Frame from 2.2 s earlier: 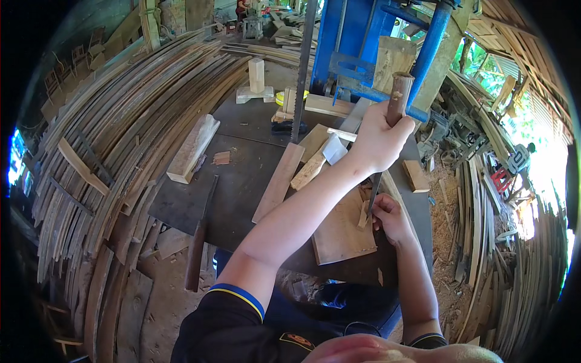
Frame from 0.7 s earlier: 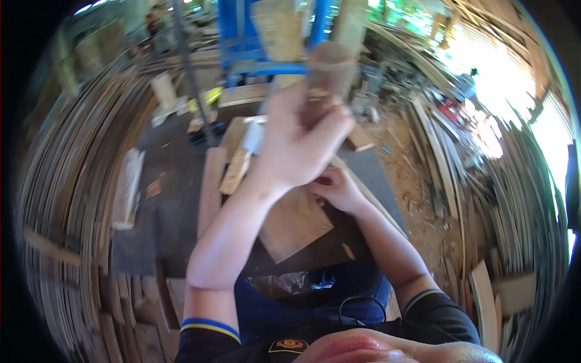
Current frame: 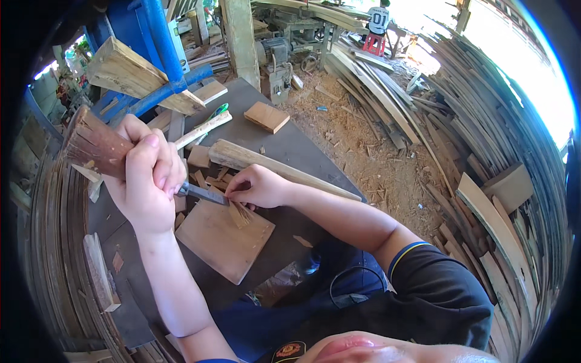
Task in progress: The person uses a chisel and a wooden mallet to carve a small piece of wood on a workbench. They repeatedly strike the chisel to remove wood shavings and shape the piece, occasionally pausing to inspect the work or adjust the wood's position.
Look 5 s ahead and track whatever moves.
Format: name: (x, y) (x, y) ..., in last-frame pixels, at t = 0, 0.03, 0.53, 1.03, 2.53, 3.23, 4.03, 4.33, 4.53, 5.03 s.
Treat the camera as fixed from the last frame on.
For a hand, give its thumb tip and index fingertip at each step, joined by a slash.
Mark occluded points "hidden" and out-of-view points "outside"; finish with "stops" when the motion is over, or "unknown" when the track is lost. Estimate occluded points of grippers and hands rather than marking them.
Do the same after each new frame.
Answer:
chisel with brown wooden handle: (168, 181) (169, 181) (177, 191) (181, 191) (206, 126) (214, 116) (198, 162) (192, 182) (188, 196) (183, 195)
small carved wood piece: (240, 212) (240, 212) (239, 215) (238, 213) hidden hidden (222, 212) (230, 211) (227, 209) (227, 206)
left hand: (149, 132)/(147, 156) (148, 130)/(147, 155) (146, 123)/(146, 152) (148, 122)/(148, 150) (220, 121)/(213, 135) (232, 122)/(224, 130) (170, 122)/(176, 139) (162, 124)/(171, 148) (145, 114)/(156, 146) (141, 111)/(153, 142)
right hand: (230, 198)/(229, 199) (231, 198)/(230, 199) (231, 198)/(232, 198) (233, 196)/(234, 196) (241, 232)/(226, 204) (242, 218)/(230, 198) (231, 218)/(225, 188) (238, 223)/(224, 184) (237, 221)/(224, 183) (242, 218)/(223, 182)

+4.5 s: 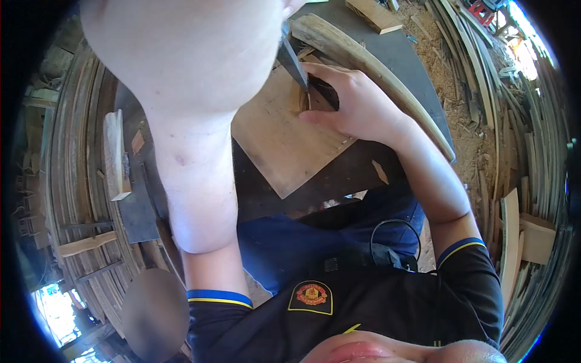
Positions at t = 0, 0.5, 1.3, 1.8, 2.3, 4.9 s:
chisel with brown wooden handle: (284, 41) (268, 38) (267, 97) (295, 63) outside (303, 37)
long wooden mallet stick: (381, 74) (381, 74) (381, 74) (488, 127) hidden hidden
right hand: (307, 116)/(303, 65) (314, 115)/(301, 63) (371, 87)/(390, 53) (464, 64)/(469, 72) unknown

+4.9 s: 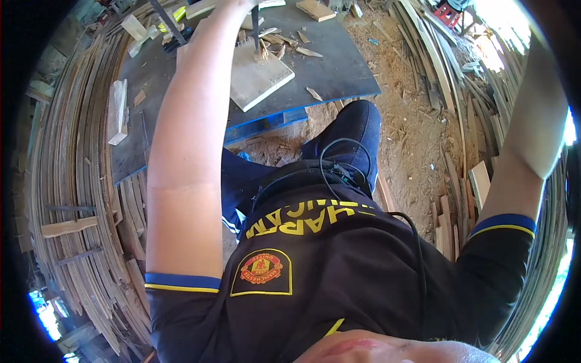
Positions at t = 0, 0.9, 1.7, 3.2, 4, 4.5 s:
chisel with brown wooden handle: (255, 16) (194, 28) (196, 70) (187, 75) (162, 86) (164, 99)
long wooden mallet stick: hidden (350, 63) (324, 48) stops
small carved wood piece: (261, 54) (261, 54) (261, 54) (262, 57) (265, 51) (268, 40)
left hand: outside (213, 21)/(206, 33) (173, 85)/(162, 87) (140, 69)/(147, 79) (115, 79)/(124, 90) (129, 76)/(132, 94)

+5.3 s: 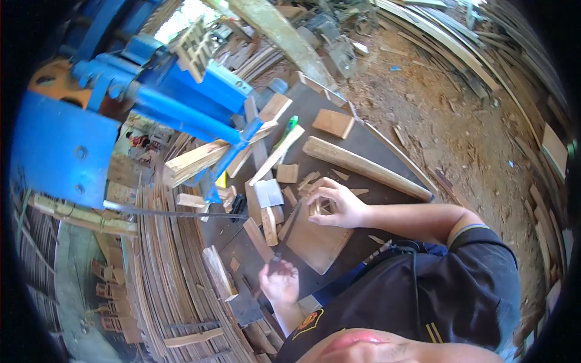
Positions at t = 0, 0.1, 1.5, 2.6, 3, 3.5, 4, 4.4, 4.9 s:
small carved wood piece: (320, 207) (322, 209) (324, 223) (326, 229) (323, 237) (323, 232) (325, 243) (322, 233) (328, 259)
left hand: (262, 266)/(275, 260) (267, 265)/(279, 257) (317, 237)/(307, 231) (329, 236)/(320, 233) (323, 243)/(315, 237) (323, 240)/(314, 229) (321, 248)/(315, 235) (327, 239)/(315, 234) (333, 264)/(325, 253)
right hand: (313, 222)/(311, 205) (314, 224)/(310, 207) (330, 228)/(325, 215) (330, 242)/(329, 225) (328, 246)/(329, 232) (327, 243)/(327, 229) (326, 244)/(306, 232) (330, 243)/(329, 233) (342, 267)/(334, 256)

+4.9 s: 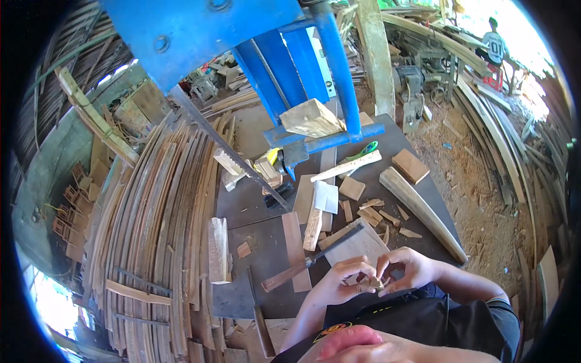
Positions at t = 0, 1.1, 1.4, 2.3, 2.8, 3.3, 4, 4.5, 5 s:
small carved wood piece: (375, 283) (389, 262) (379, 268) (376, 267) (358, 262) (377, 285) (395, 246) (407, 215) (398, 218)
left hand: (374, 290)/(373, 277) (383, 271)/(376, 266) (376, 272)/(367, 269) (373, 274)/(374, 266) (336, 267)/(341, 259) (364, 285)/(372, 278) (302, 281)/(305, 273) (331, 273)/(320, 252) (281, 288)/(277, 279)
right hand: (383, 295)/(380, 282) (389, 285)/(386, 267) (380, 288)/(387, 269) (380, 281)/(389, 268) (392, 277)/(397, 268) (389, 290)/(385, 276) (435, 261)/(428, 251) (410, 221)/(408, 206) (403, 227)/(401, 212)

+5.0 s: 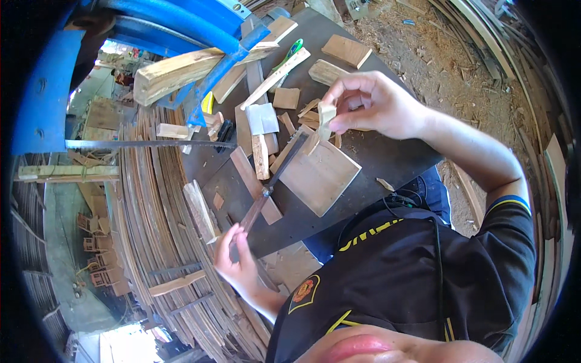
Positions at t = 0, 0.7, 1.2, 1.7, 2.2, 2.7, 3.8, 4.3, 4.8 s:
small carved wood piece: (324, 121) (321, 172) (319, 169) (290, 189) (294, 193) (300, 182) (306, 171) (313, 171) (313, 171)
flat split-off wood strip: hidden hidden hidden (319, 183) (317, 140) (328, 154) (326, 153) (315, 141) (315, 141)
left hand: (244, 231)/(237, 223) (326, 178)/(323, 167) (315, 174)/(320, 164) (262, 189)/(272, 176) (281, 185)/(281, 176) (305, 178)/(298, 172) (303, 169)/(294, 164) (258, 193)/(244, 194) (263, 221)/(249, 216)
right hand: (335, 129)/(326, 111) (336, 178)/(328, 164) (327, 183)/(325, 172) (319, 195)/(318, 188) (339, 153)/(326, 140) (344, 172)/(333, 163) (347, 175)/(339, 166) (355, 148)/(342, 132) (358, 141)/(351, 134)

